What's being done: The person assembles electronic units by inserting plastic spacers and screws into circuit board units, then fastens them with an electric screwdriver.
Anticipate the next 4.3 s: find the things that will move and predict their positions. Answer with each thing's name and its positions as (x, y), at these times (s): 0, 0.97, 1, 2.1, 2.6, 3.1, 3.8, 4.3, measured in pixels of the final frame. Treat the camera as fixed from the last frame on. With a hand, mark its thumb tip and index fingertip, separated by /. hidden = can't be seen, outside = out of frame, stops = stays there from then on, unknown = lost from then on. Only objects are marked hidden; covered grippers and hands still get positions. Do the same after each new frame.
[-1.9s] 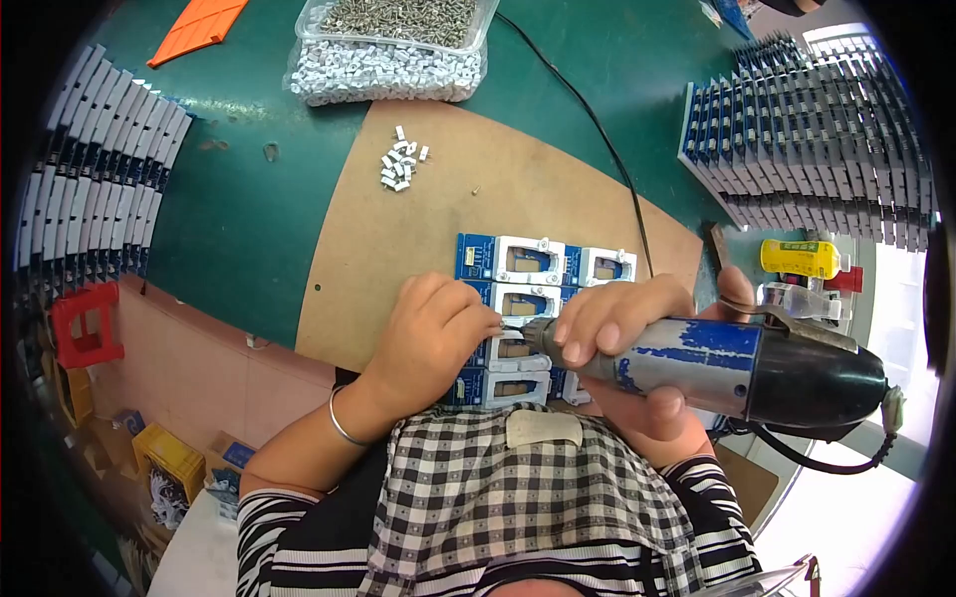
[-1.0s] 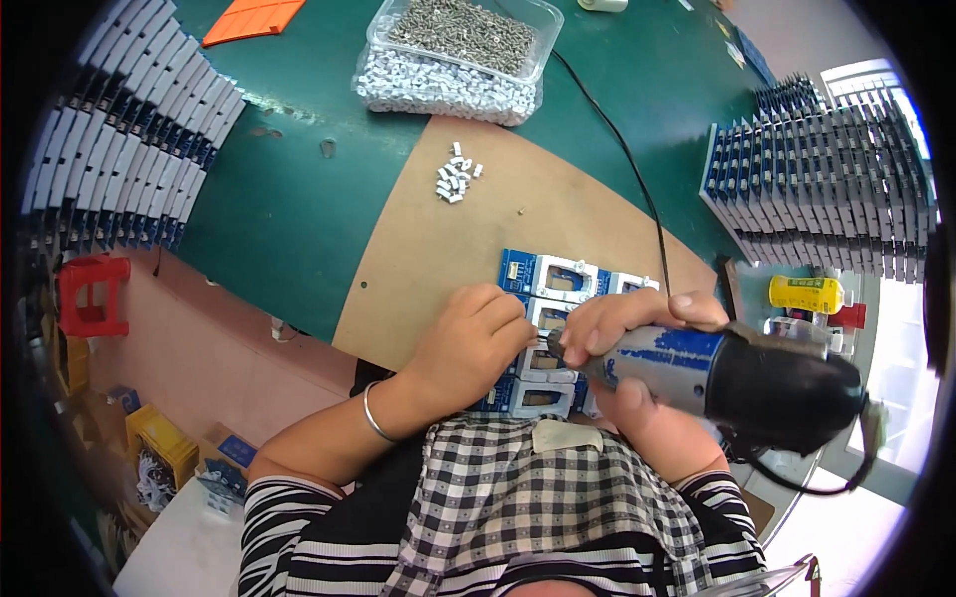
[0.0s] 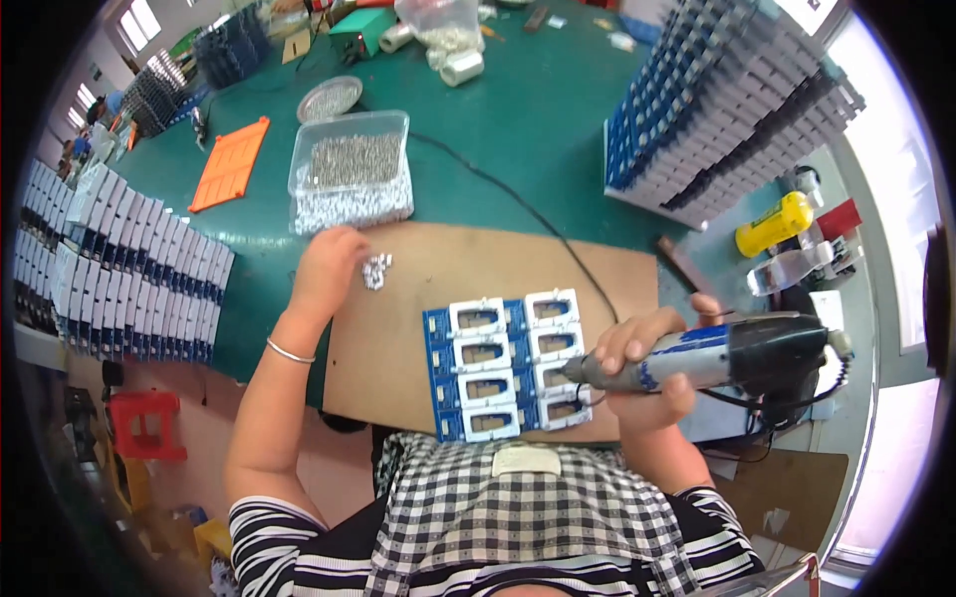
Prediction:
blue and grey electric screwdriver: (705, 357) (706, 362) (705, 362) (623, 342) (594, 368) (644, 327) (689, 349) (695, 359)
left hand: (364, 259)/(368, 252) (493, 368)/(495, 363) (493, 368)/(495, 363) (507, 374)/(512, 349) (513, 376)/(521, 348) (452, 346)/(459, 319) (381, 293)/(381, 285) (479, 385)/(486, 355)
right hand: (682, 378)/(698, 280) (691, 380)/(694, 293) (692, 380)/(695, 293) (575, 385)/(607, 272) (535, 397)/(559, 298) (622, 350)/(643, 246) (675, 385)/(699, 270) (680, 386)/(695, 279)

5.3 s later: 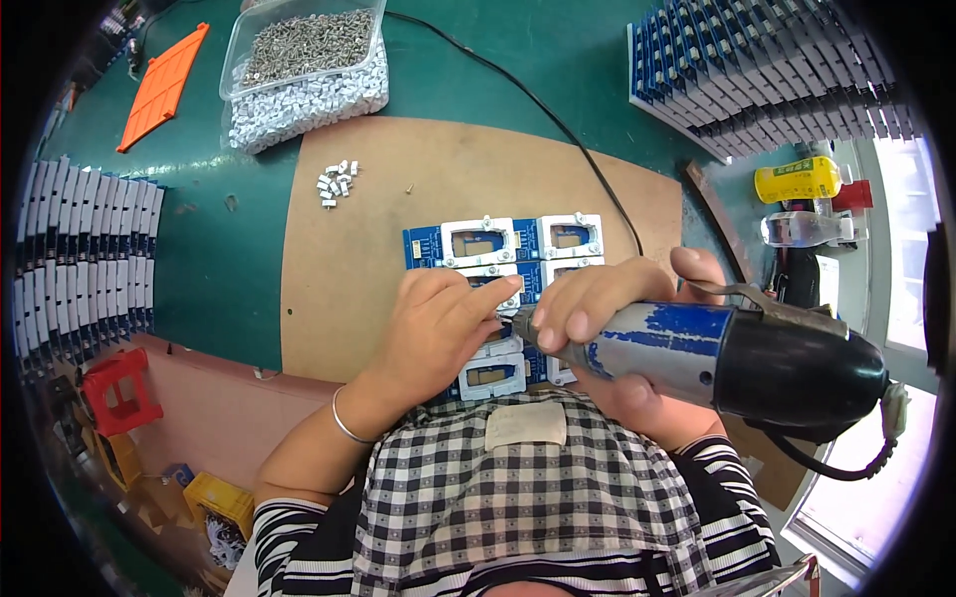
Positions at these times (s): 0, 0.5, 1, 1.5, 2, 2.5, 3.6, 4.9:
blue and grey electric screwdriver: (699, 354) (652, 351) (665, 244) (752, 330) (720, 348) (708, 358) (666, 446) (735, 387)
left hand: (490, 326)/(516, 279) (500, 323)/(522, 275) (486, 311)/(502, 279) (339, 154)/(342, 142) (430, 354)/(432, 341) (435, 349)/(439, 341) (487, 365)/(508, 338) (325, 207)/(322, 202)
right hand: (616, 417)/(670, 232) (540, 375)/(604, 239) (635, 284)/(626, 151) (797, 367)/(785, 224) (759, 380)/(737, 242) (741, 394)/(724, 249) (590, 484)/(681, 333) (715, 438)/(751, 283)

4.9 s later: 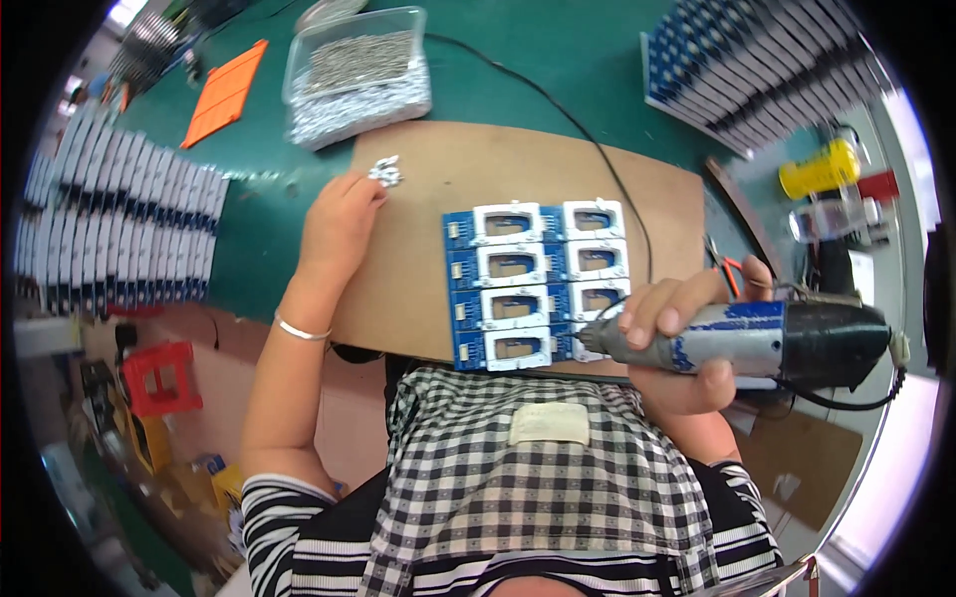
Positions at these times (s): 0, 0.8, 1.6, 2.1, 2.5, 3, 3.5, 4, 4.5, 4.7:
blue and grey electric screwdriver: (744, 340) (761, 334) (738, 354) (715, 342) (674, 366) (718, 282) (752, 317) (737, 322) (746, 342) (741, 337)
small white plastic spacer: hidden hidden hidden hidden hidden hidden hidden (438, 290) (521, 334) (525, 337)
left hand: (378, 201)/(376, 196) (518, 332)/(517, 327) (528, 331)/(535, 317) (538, 336)/(552, 307) (538, 336)/(553, 302) (480, 285)/(489, 255) (393, 175)/(393, 172) (428, 296)/(428, 287) (506, 340)/(514, 328) (512, 342)/(519, 333)
right hand: (723, 389)/(753, 242) (745, 377)/(755, 248) (653, 402)/(740, 241) (647, 404)/(710, 236) (580, 399)/(639, 290) (701, 314)/(705, 196) (740, 346)/(751, 230) (730, 363)/(738, 231) (718, 393)/(743, 252) (713, 385)/(732, 250)

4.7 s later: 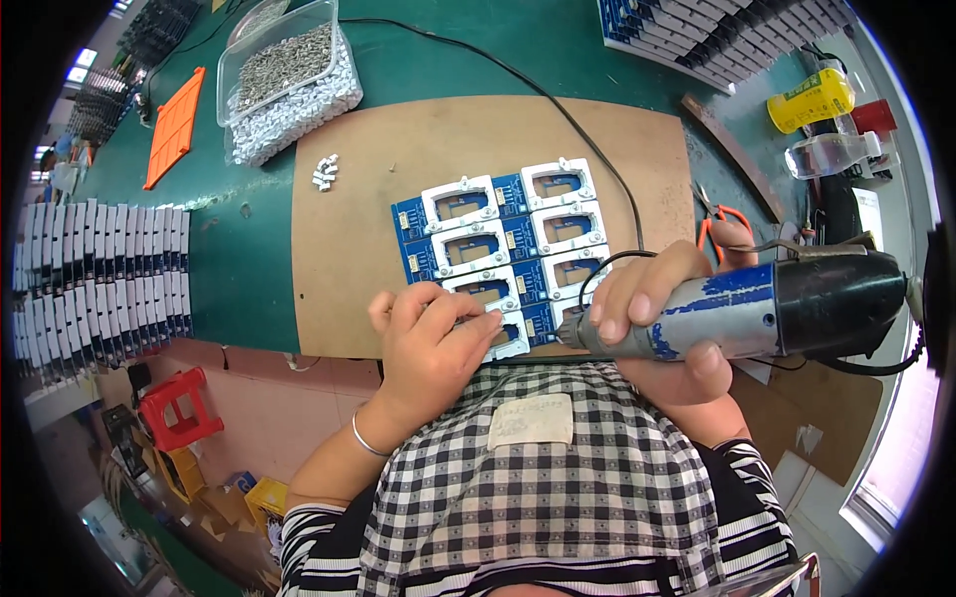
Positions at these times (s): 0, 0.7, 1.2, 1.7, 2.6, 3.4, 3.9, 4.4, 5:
blue and grey electric screwdriver: (741, 312) (682, 347) (646, 403) (637, 406) (736, 248) (726, 298) (724, 288) (712, 297) (707, 306)
small white plastic spacer: hidden hidden hidden hidden hidden (422, 305) (426, 311) (452, 357) (463, 358)
left hand: (488, 331)/(493, 322) (500, 331)/(495, 324) (505, 328)/(498, 318) (523, 330)/(519, 319) (438, 268)/(434, 254) (422, 314)/(410, 290) (418, 319)/(425, 303) (445, 361)/(450, 347) (459, 367)/(454, 355)
right hand: (708, 379)/(718, 200) (604, 422)/(647, 227) (567, 424)/(543, 337) (557, 458)/(595, 277) (735, 280)/(711, 151) (712, 335)/(708, 201) (706, 334)/(700, 186) (696, 345)/(690, 195) (684, 348)/(669, 201)

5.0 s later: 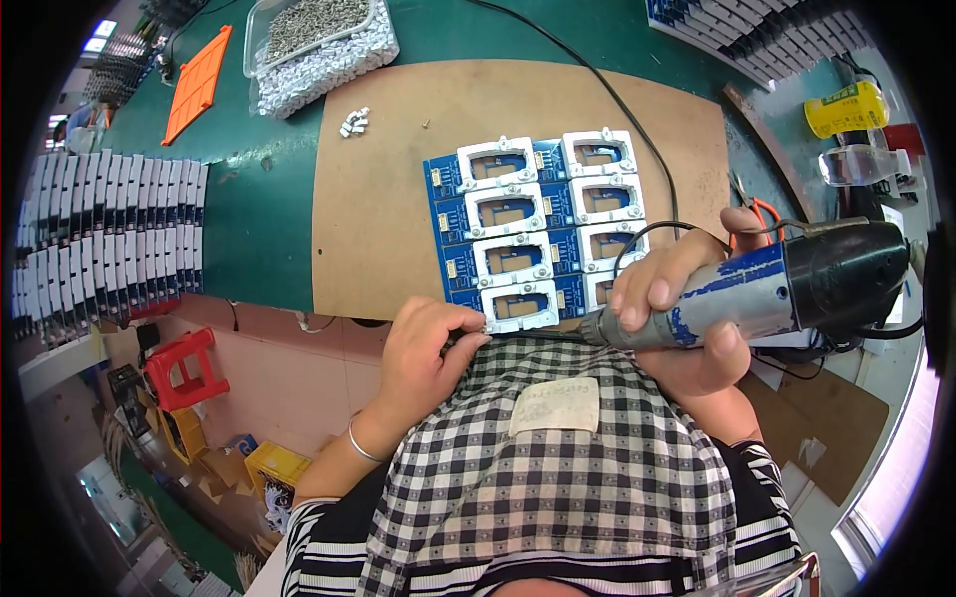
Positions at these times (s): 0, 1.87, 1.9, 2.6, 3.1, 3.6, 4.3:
blue and grey electric screwdriver: (753, 293) (609, 451) (611, 450) (552, 445) (736, 325) (767, 356) (782, 326)
left hand: (481, 337)/(478, 324) (518, 328)/(526, 304) (517, 328)/(527, 303) (515, 325)/(522, 301) (423, 241)/(421, 227) (344, 142)/(336, 134) (525, 319)/(530, 307)
right hand: (731, 332)/(719, 182) (561, 483)/(625, 352) (559, 476)/(625, 356) (520, 473)/(526, 357) (708, 389)/(738, 195) (733, 424)/(775, 244) (763, 358)/(780, 223)

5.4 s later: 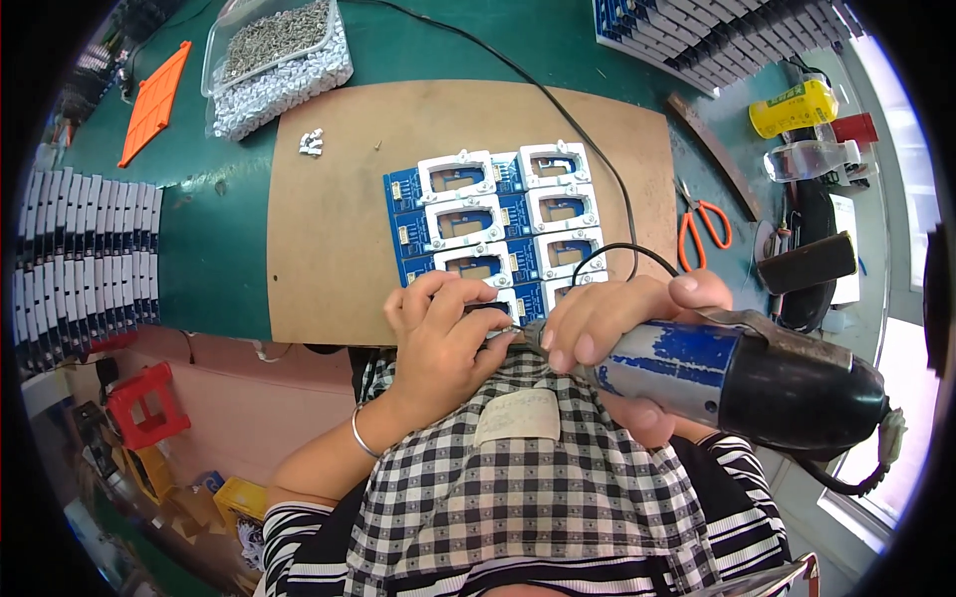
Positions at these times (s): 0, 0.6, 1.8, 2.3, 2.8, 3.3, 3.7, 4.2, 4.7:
blue and grey electric screwdriver: (699, 375) (691, 379) (653, 366) (670, 398) (642, 431) (645, 436) (643, 433) (590, 416) (716, 220)
left hand: (498, 340)/(497, 324) (503, 339)/(500, 324) (522, 316)/(521, 317) (525, 343)/(513, 335) (514, 344)/(504, 332) (507, 345)/(501, 330) unknown
right hand: (635, 445)/(696, 248) (630, 441)/(695, 252) (665, 447)/(726, 217) (653, 461)/(750, 283) (590, 479)/(726, 323) (591, 490)/(730, 326) (587, 492)/(726, 312) (529, 460)/(594, 317) (738, 217)/(687, 144)

